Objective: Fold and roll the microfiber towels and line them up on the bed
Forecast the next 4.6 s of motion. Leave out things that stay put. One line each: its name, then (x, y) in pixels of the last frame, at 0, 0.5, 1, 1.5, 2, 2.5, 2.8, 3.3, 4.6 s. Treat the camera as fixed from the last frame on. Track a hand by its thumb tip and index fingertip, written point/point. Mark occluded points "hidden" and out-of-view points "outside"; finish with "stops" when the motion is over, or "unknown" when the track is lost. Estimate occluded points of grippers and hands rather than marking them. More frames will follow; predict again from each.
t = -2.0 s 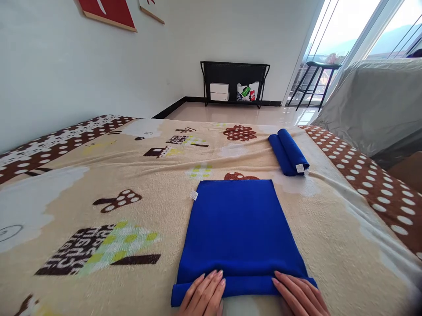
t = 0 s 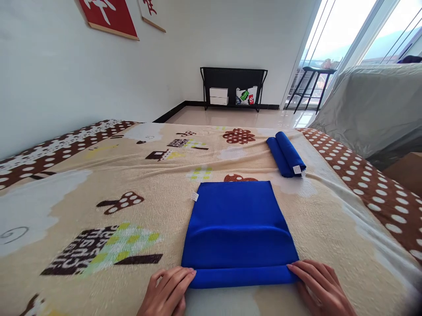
blue microfiber towel: (239, 237) (239, 237) (239, 244) (238, 242) (238, 242) (238, 240) (239, 239) (239, 251) (238, 246)
right hand: (301, 282)/(290, 268) (306, 283)/(301, 271) (290, 284)/(276, 270) (279, 280)/(276, 252) (277, 262)/(278, 235) (302, 283)/(286, 268) (301, 276)/(287, 261) (267, 284)/(253, 264) (271, 202)/(269, 198)

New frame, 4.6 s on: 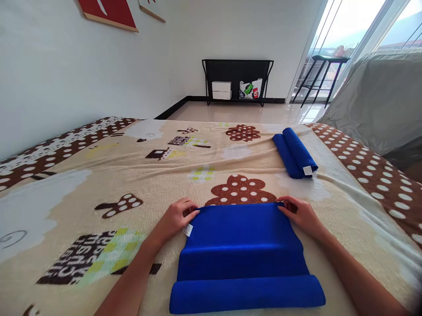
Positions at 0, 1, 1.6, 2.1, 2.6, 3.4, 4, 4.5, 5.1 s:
left hand: (200, 210)/(201, 212) (198, 202)/(199, 204) (196, 200)/(197, 202) (204, 205)/(199, 206) (202, 205)/(197, 208) (224, 232)/(227, 206) (198, 208)/(205, 196) unknown
right hand: (279, 207)/(277, 202) (281, 200)/(284, 202) (285, 197)/(286, 199) (279, 199)/(281, 202) (276, 203)/(282, 207) (258, 227)/(252, 205) (281, 205)/(275, 194) (309, 308)/(295, 283) (310, 294)/(303, 274)

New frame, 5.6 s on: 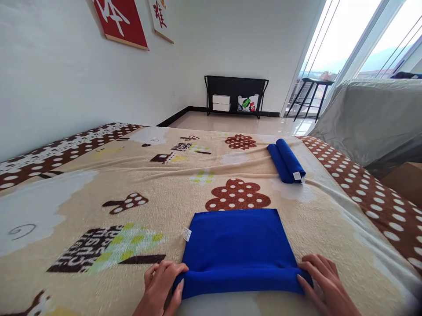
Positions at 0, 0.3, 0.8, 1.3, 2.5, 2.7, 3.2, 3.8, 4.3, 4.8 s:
blue microfiber towel: (240, 253) (240, 250) (239, 246) (239, 245) (238, 256) (239, 252) (238, 250) (237, 252) (240, 252) (240, 240)
right hand: (300, 280)/(296, 267) (267, 286)/(251, 270) (280, 275)/(279, 247) (263, 264)/(264, 238) (286, 275)/(271, 256) (258, 271)/(255, 247) (248, 277)/(243, 247) (263, 256)/(256, 232) (297, 270)/(287, 249) (292, 250)/(279, 231)

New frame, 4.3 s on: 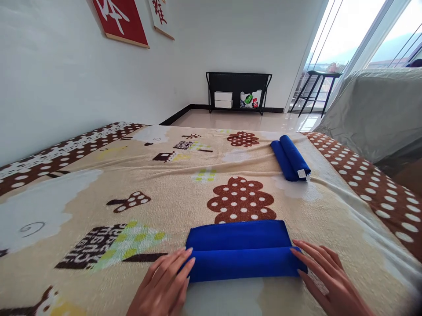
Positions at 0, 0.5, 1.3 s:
blue microfiber towel: (241, 252) (242, 239) (239, 226)
left hand: (182, 275)/(197, 256) (190, 252)/(206, 237) (204, 236)/(211, 218)
right hand: (301, 271)/(291, 249) (295, 250)/(282, 231) (275, 235)/(268, 214)

